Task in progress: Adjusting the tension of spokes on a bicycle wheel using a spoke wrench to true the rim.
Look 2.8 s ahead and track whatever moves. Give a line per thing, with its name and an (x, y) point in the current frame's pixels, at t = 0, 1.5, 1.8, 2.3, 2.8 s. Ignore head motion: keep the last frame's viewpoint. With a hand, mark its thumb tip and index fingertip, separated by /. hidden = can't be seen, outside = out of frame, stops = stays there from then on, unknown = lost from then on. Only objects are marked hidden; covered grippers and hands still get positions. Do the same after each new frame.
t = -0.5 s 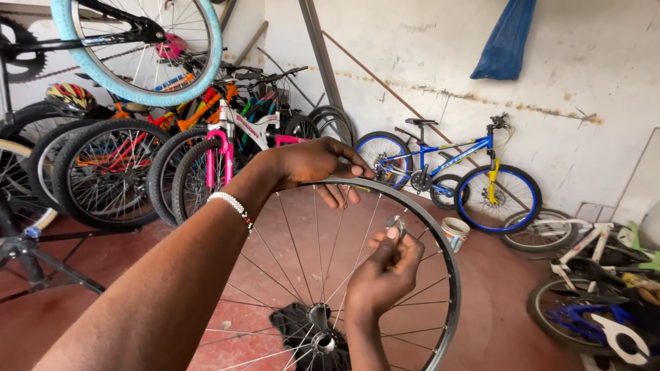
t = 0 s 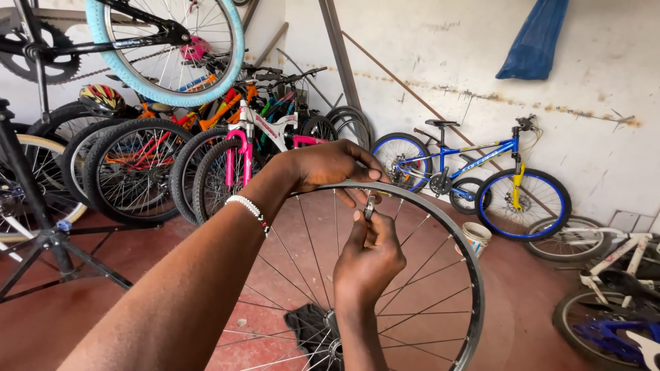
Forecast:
round metal spoke wrench: (369, 208) (362, 204) (367, 206) (361, 235) hidden
left hand: (380, 174)/(385, 183) (377, 176)/(377, 176) (380, 180)/(383, 183) (390, 189)/(392, 174) (387, 205)/(373, 204)
right hand: (362, 215)/(363, 216) (366, 212)/(348, 224) (377, 206)/(353, 211) (368, 248)/(369, 236) (431, 313)/(418, 334)

